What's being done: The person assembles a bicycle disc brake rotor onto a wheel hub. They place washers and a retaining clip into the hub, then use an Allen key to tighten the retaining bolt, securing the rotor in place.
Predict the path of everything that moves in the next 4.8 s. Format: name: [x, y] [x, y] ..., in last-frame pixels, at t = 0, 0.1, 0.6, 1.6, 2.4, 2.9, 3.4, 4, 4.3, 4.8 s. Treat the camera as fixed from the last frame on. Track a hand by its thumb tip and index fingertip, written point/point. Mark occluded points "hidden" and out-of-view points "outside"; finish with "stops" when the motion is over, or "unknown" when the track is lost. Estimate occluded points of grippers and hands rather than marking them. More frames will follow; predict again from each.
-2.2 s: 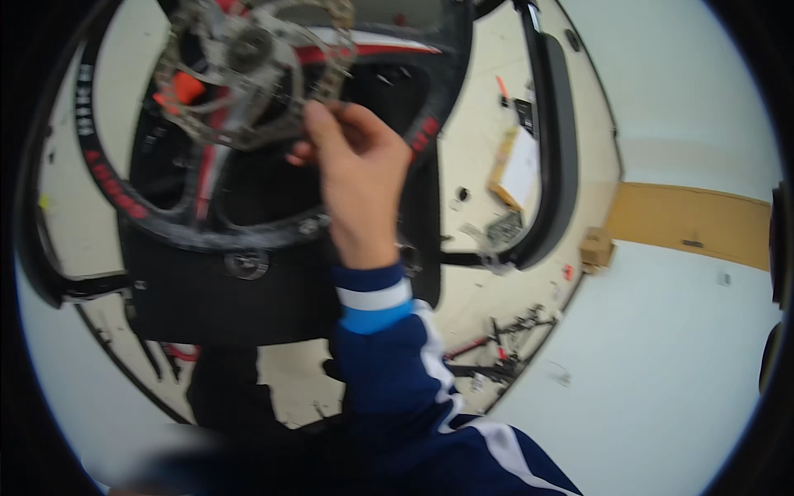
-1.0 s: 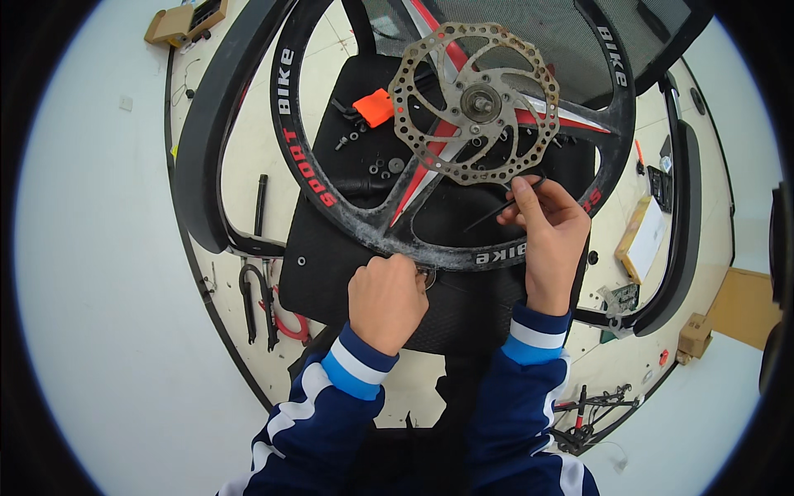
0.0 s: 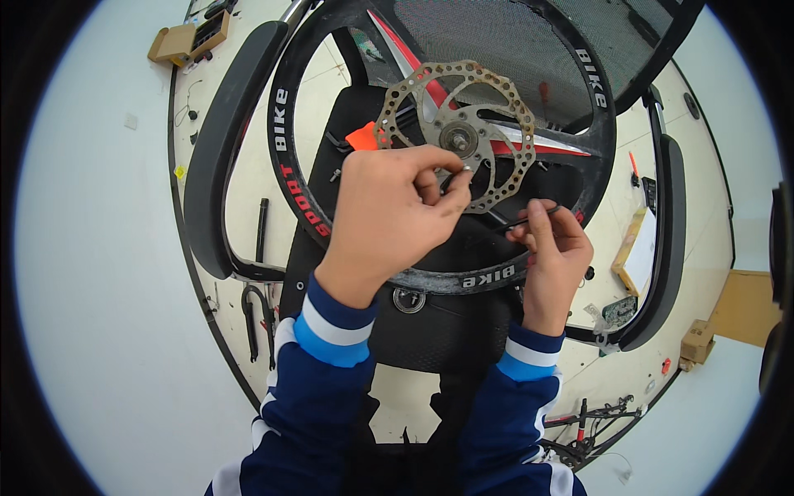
black Allen key: [526, 222] [535, 222] [540, 223] [525, 174] [536, 185] [534, 185] [537, 184] [528, 182] [528, 177] [528, 188]
left hand: [458, 177]/[451, 168] [475, 179]/[467, 168] [469, 165]/[458, 162] [474, 163]/[468, 165] [482, 177]/[490, 154] [484, 182]/[495, 155] [481, 177]/[483, 155] [479, 180]/[487, 155] [481, 181]/[489, 151] [484, 181]/[495, 151]
right hand: [534, 204]/[530, 202] [545, 205]/[540, 202] [557, 205]/[550, 200] [534, 182]/[538, 160] [510, 180]/[513, 153] [506, 180]/[522, 166] [503, 177]/[522, 166] [503, 180]/[514, 149] [495, 180]/[510, 144] [506, 181]/[521, 157]

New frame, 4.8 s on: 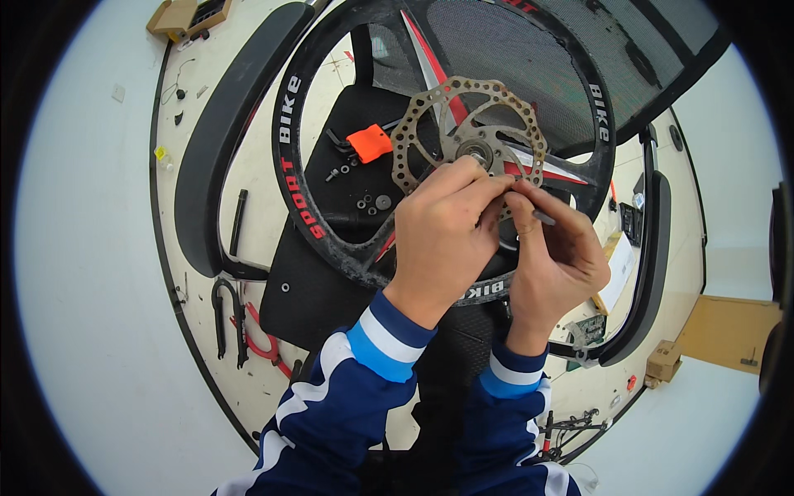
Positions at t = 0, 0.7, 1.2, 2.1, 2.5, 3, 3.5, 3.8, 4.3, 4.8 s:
black Allen key: [536, 212] [537, 214] [536, 209] [537, 213] [532, 212] [502, 283] [519, 268] [521, 272] [512, 258] [493, 272]
left hand: [490, 199]/[506, 172] [486, 193]/[496, 173] [482, 194]/[497, 177] [476, 201]/[492, 181] [476, 194]/[490, 177] [411, 281]/[410, 271] [390, 312]/[380, 309] [392, 317]/[381, 313] [402, 316]/[397, 307] [453, 284]/[457, 272]
right hand: [516, 202]/[532, 181] [502, 202]/[524, 180] [511, 210]/[521, 179] [557, 273]/[518, 222] [550, 271]/[521, 206] [538, 276]/[497, 282] [555, 255]/[521, 261] [555, 256]/[524, 260] [547, 244]/[526, 222] [529, 268]/[501, 261]

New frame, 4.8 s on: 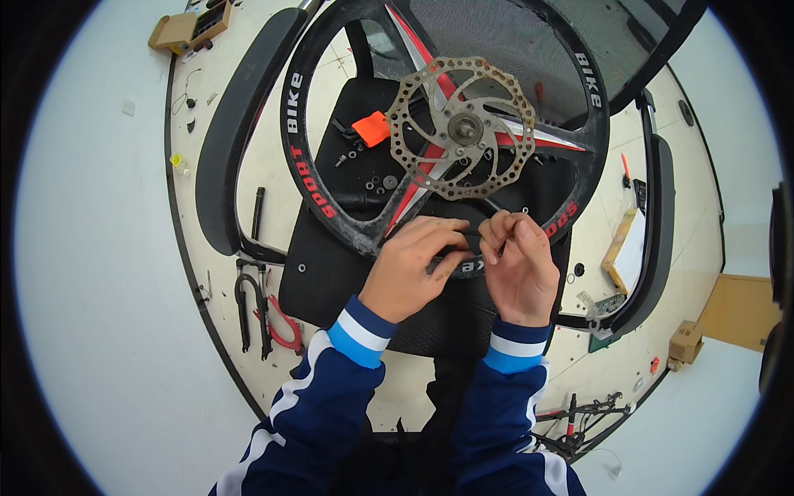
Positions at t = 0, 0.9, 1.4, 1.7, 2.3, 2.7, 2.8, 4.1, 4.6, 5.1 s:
black Allen key: [494, 237] [519, 211] [521, 215] [521, 216] [519, 215] [518, 216] [519, 215] [501, 152] stops
small silver rotor bolt: hidden [446, 159] [457, 139] [456, 138] [452, 142] [455, 137] [456, 136] [445, 142] [448, 136] [448, 134]
left hand: [459, 255]/[462, 242] [444, 165]/[437, 152] [453, 145]/[449, 134] [451, 144]/[448, 132] [447, 143]/[440, 132] [448, 144]/[442, 135] [447, 144]/[443, 133] [433, 141]/[438, 132] [437, 141]/[439, 133] [446, 145]/[443, 126]
right hand: [529, 231]/[500, 226] [528, 209]/[526, 205] [534, 213]/[534, 209] [535, 212]/[535, 208] [530, 212]/[530, 208] [529, 213]/[527, 207] [529, 212]/[527, 206] [510, 158]/[520, 146] [492, 157]/[503, 137] [493, 160]/[500, 138]

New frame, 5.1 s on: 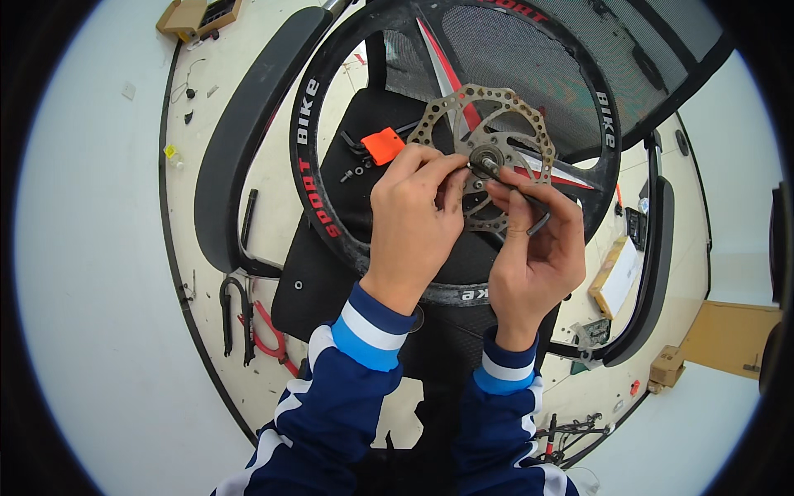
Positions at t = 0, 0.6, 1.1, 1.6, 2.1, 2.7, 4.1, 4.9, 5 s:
right hand: [513, 197]/[523, 177] [506, 203]/[519, 181] [520, 197]/[534, 178] [516, 196]/[533, 180] [494, 199]/[513, 181] [486, 188]/[496, 172] [495, 185]/[502, 172] [481, 182]/[495, 171] [482, 181]/[494, 173]

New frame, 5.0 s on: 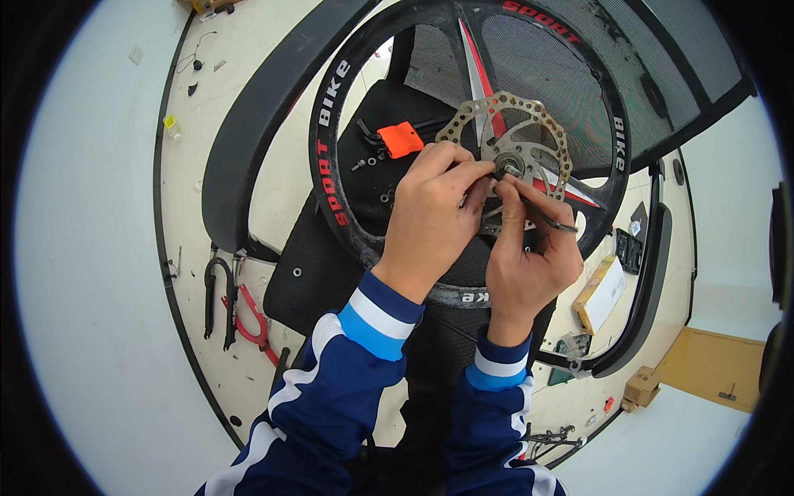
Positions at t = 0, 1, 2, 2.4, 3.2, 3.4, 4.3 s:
black Allen key: [535, 207] [539, 196] [532, 199] [527, 197] [543, 192] [532, 181] [538, 195]
left hand: [475, 183]/[487, 159] [476, 182]/[490, 162] [479, 184]/[491, 163] [480, 184]/[489, 165] [489, 183]/[494, 166] [488, 182]/[496, 166] [483, 189]/[495, 174]
right hand: [503, 186]/[516, 180] [511, 187]/[527, 176] [506, 189]/[526, 172] [509, 192]/[516, 168] [515, 184]/[537, 173] [516, 182]/[536, 165] [513, 191]/[522, 165]

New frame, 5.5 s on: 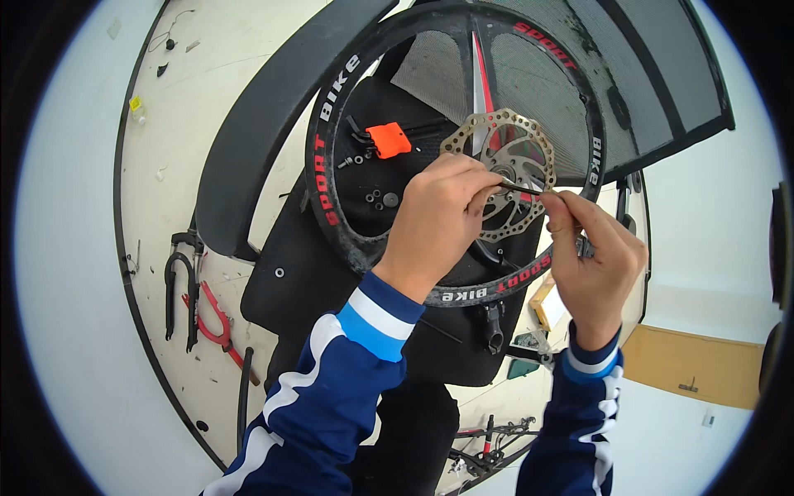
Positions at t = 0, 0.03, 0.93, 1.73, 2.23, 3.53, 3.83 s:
black Allen key: [531, 192] [528, 190] [522, 289] [523, 274] [478, 262] [541, 219] [529, 188]
small silver rotor bolt: hidden hidden hidden hidden [460, 262] [532, 210] [518, 178]
left hand: [488, 190]/[498, 176] [486, 190]/[496, 176] [381, 311]/[379, 307] [394, 316]/[392, 311] [456, 264]/[457, 256] [465, 237]/[475, 230] [456, 229]/[470, 229]
right hand: [550, 200]/[560, 194] [545, 201]/[556, 194] [555, 264]/[541, 264] [535, 256]/[517, 260] [482, 264]/[467, 266] [532, 222]/[537, 214] [527, 189]/[532, 178]

